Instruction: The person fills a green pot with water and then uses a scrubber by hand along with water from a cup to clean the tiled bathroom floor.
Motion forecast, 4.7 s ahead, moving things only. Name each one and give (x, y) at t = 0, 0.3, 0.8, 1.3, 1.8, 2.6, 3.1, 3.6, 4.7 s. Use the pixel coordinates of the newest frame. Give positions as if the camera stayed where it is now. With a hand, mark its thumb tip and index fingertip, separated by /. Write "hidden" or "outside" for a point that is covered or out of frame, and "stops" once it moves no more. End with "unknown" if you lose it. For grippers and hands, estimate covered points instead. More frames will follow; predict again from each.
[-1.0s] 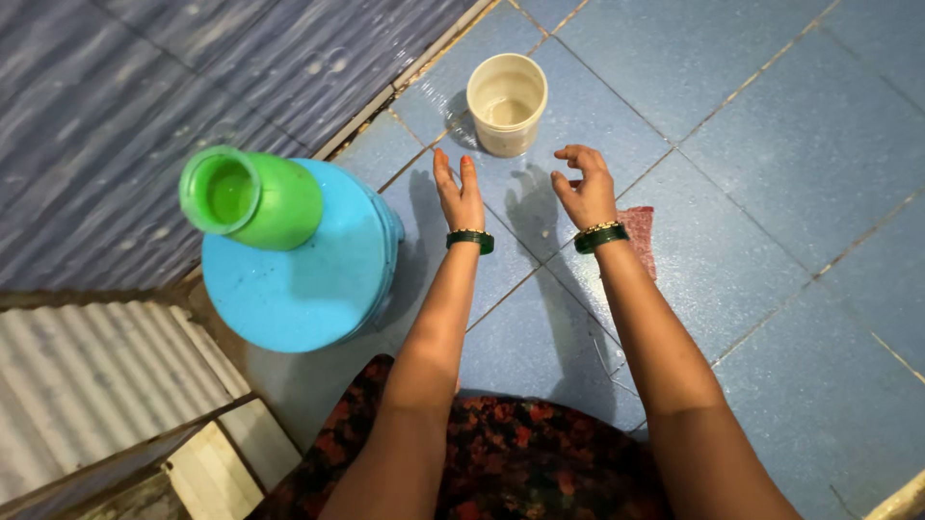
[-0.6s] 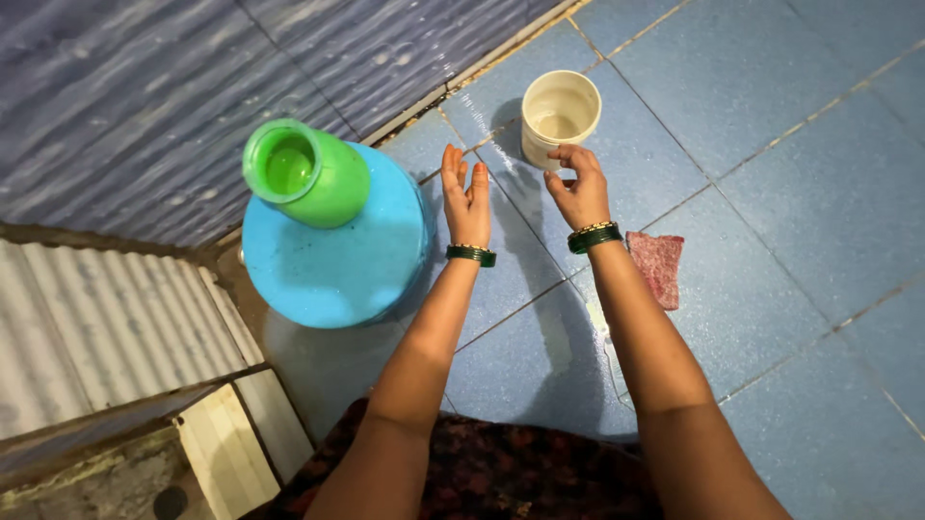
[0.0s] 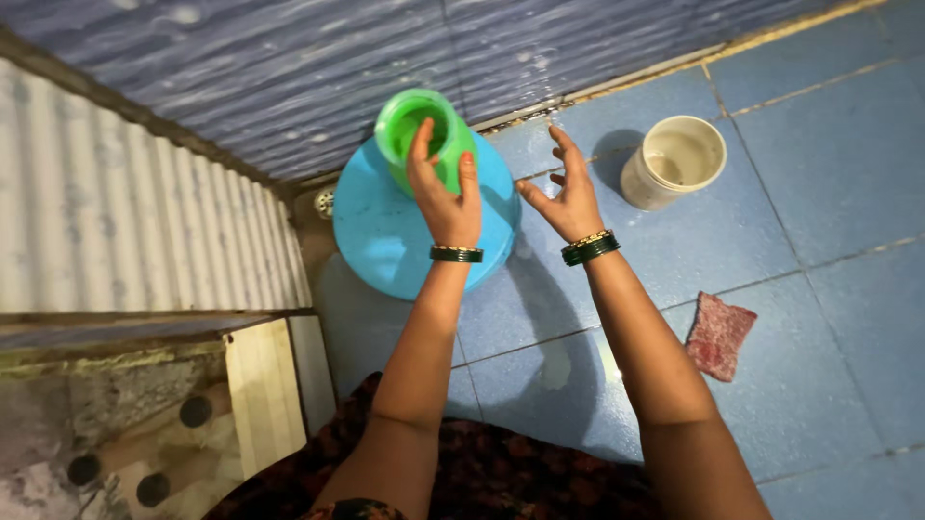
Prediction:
blue lidded bucket: (425, 214) (425, 214) (453, 209) (471, 195) (610, 140) outside outside outside outside
green plastic pot: (425, 142) (425, 142) (458, 139) (487, 120) (673, 40) outside outside outside outside
left hand: (466, 153)/(426, 124) (381, 179)/(323, 175) (406, 223)/(375, 222) (416, 219)/(386, 203) (508, 180)/(475, 118) (856, 315)/(876, 228) (922, 406)/outside outside (891, 433)/outside
right hand: (520, 190)/(555, 131) (486, 202)/(525, 139) (504, 206)/(535, 168) (533, 202)/(567, 163) (714, 170)/(768, 116) outside outside outside outside

